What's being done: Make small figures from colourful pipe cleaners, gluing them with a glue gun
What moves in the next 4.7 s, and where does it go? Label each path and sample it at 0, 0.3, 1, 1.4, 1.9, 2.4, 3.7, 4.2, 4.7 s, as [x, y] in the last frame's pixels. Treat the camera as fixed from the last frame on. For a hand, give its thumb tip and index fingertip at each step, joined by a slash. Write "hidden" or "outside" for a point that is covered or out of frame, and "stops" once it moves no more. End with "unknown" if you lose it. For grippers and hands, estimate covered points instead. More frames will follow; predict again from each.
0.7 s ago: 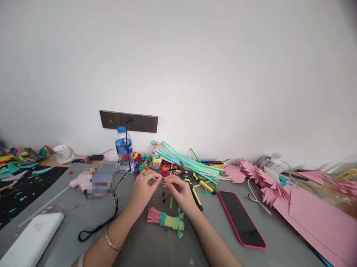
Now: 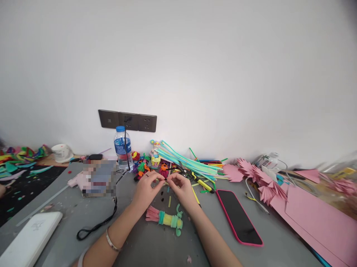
pink, yellow and green pipe cleaner figure: [164, 218] [164, 218] [164, 218] [165, 218] [165, 218] [159, 169] [154, 160] [162, 168] [155, 161]
small black pipe cleaner piece: [166, 179] [160, 190] [159, 196] stops
left hand: [161, 180]/[163, 181] [154, 174]/[158, 170] [156, 176]/[159, 176] [162, 221]/[157, 211] [157, 226]/[156, 215] [158, 174]/[156, 177] [158, 172]/[157, 169] [157, 170]/[160, 169] [153, 167]/[156, 164]
right hand: [168, 179]/[168, 181] [164, 187]/[163, 191] [168, 180]/[162, 182] [173, 176]/[168, 179] [176, 174]/[170, 177] [177, 173]/[173, 176] [151, 186]/[148, 190] [80, 189]/[82, 174] [64, 187]/[68, 181]

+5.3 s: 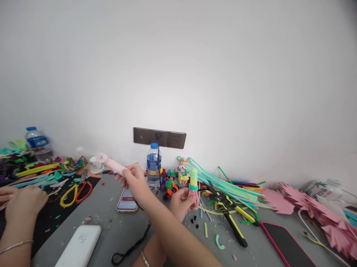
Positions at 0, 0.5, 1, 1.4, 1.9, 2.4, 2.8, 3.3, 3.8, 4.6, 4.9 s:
pink, yellow and green pipe cleaner figure: [194, 187] [186, 182] [191, 182] [194, 184] [193, 184] [192, 183] [192, 184] [192, 185] [191, 184] stops
pink hot glue gun: [116, 168] [225, 185] [217, 202] [217, 202] [219, 202] [219, 202] [217, 205] [218, 205] [220, 206] [215, 206] [215, 205]
left hand: [197, 195]/[197, 197] [186, 185]/[186, 185] [198, 192]/[193, 194] [202, 194]/[196, 197] [200, 194]/[196, 195] [199, 193]/[196, 194] [200, 194]/[195, 194] [198, 194]/[193, 192] [196, 194]/[192, 190] stops
right hand: [124, 173]/[127, 171] [207, 197]/[208, 207] [215, 214]/[208, 228] [215, 212]/[207, 223] [217, 211]/[203, 209] [217, 211]/[204, 211] [214, 215]/[202, 213] [213, 216]/[200, 214] [215, 215]/[201, 212] [209, 216]/[197, 215] [209, 216]/[199, 216]

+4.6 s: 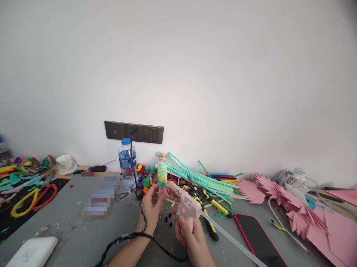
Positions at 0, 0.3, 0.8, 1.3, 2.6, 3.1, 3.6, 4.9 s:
pink, yellow and green pipe cleaner figure: [162, 180] [162, 181] [162, 181] [162, 180] hidden [172, 185] hidden [167, 183]
pink hot glue gun: [186, 204] [186, 204] [187, 204] [187, 204] [111, 190] [76, 188] [77, 198] [77, 198]
small black pipe cleaner piece: [170, 215] [170, 215] [170, 215] [170, 215] [170, 215] [170, 215] [170, 215] [178, 202]
right hand: [179, 215]/[170, 214] [179, 215]/[171, 215] [179, 215]/[171, 215] [179, 215]/[171, 215] [95, 205]/[95, 216] [74, 203]/[83, 184] [107, 248]/[99, 250] [178, 203]/[179, 201]

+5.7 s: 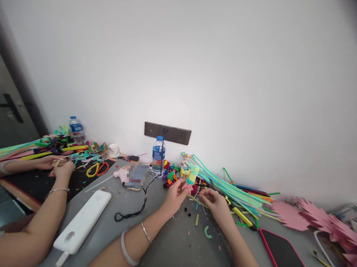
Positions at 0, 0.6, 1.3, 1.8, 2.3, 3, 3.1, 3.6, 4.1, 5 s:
pink, yellow and green pipe cleaner figure: [191, 179] [195, 179] [199, 185] [199, 186] [199, 185] [200, 186] [200, 186] [197, 181] [184, 169] [188, 172]
small black pipe cleaner piece: [186, 210] [186, 210] [186, 210] [186, 210] [186, 210] [186, 210] [186, 210] [186, 210] [186, 210] [199, 193]
small black pipe cleaner piece: [199, 196] [204, 188] [206, 186] [204, 185] [205, 185] [206, 185] [206, 185] hidden hidden hidden
left hand: [192, 188]/[190, 185] [196, 189]/[193, 189] [200, 196]/[198, 195] [200, 196]/[198, 195] [200, 196]/[198, 196] [201, 197]/[200, 196] [200, 196]/[199, 196] [196, 191]/[195, 191] [186, 178]/[185, 178] [189, 183]/[188, 183]
right hand: [198, 194]/[200, 197] [204, 187]/[204, 191] [208, 186]/[208, 189] [207, 186]/[207, 190] [209, 185]/[208, 189] [209, 185]/[209, 190] [210, 185]/[210, 189] [213, 184]/[211, 191] [195, 198]/[194, 201] [200, 192]/[200, 193]

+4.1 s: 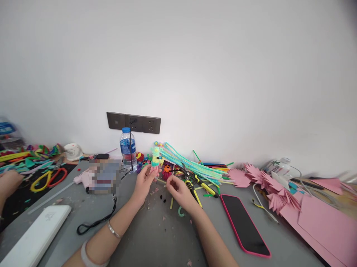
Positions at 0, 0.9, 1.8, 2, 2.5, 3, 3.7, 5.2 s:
pink, yellow and green pipe cleaner figure: [156, 160] [160, 162] [172, 175] [173, 176] [172, 177] [172, 176] [173, 177] [156, 162]
small black pipe cleaner piece: [161, 197] [172, 180] [180, 172] [178, 174] [177, 175] [178, 174] [178, 174] hidden
left hand: [158, 169]/[158, 169] [161, 173]/[161, 173] [169, 182]/[170, 181] [169, 184]/[171, 182] [169, 184]/[171, 181] [169, 183]/[170, 181] [169, 184]/[171, 181] [157, 169]/[156, 174]
right hand: [168, 186]/[167, 189] [173, 179]/[173, 180] [183, 170]/[182, 174] [180, 172]/[179, 175] [179, 173]/[181, 175] [179, 172]/[183, 175] [179, 172]/[187, 176] [167, 194]/[167, 195]

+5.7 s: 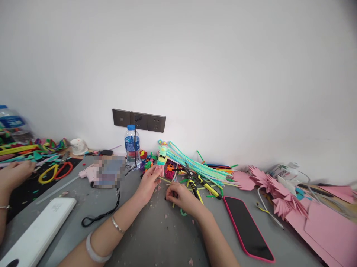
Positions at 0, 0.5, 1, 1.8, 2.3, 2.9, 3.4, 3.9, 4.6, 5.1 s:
pink, yellow and green pipe cleaner figure: [162, 160] [162, 160] [163, 161] [174, 171] [176, 172] [170, 169] [176, 170] stops
small black pipe cleaner piece: [166, 198] [167, 194] [165, 195] [178, 174] [178, 174] [175, 173] hidden hidden hidden hidden
left hand: [163, 168]/[160, 174] [164, 169]/[161, 176] [164, 169]/[162, 175] [173, 179]/[172, 179] [173, 181]/[172, 180] [171, 177]/[171, 178] [172, 179]/[172, 175] [168, 181]/[175, 171] stops
right hand: [169, 197]/[168, 200] [171, 193]/[169, 196] [168, 195]/[167, 198] [181, 175]/[180, 178] [181, 175]/[179, 178] [178, 173]/[177, 175] [174, 175]/[172, 176] [176, 174]/[175, 172] stops

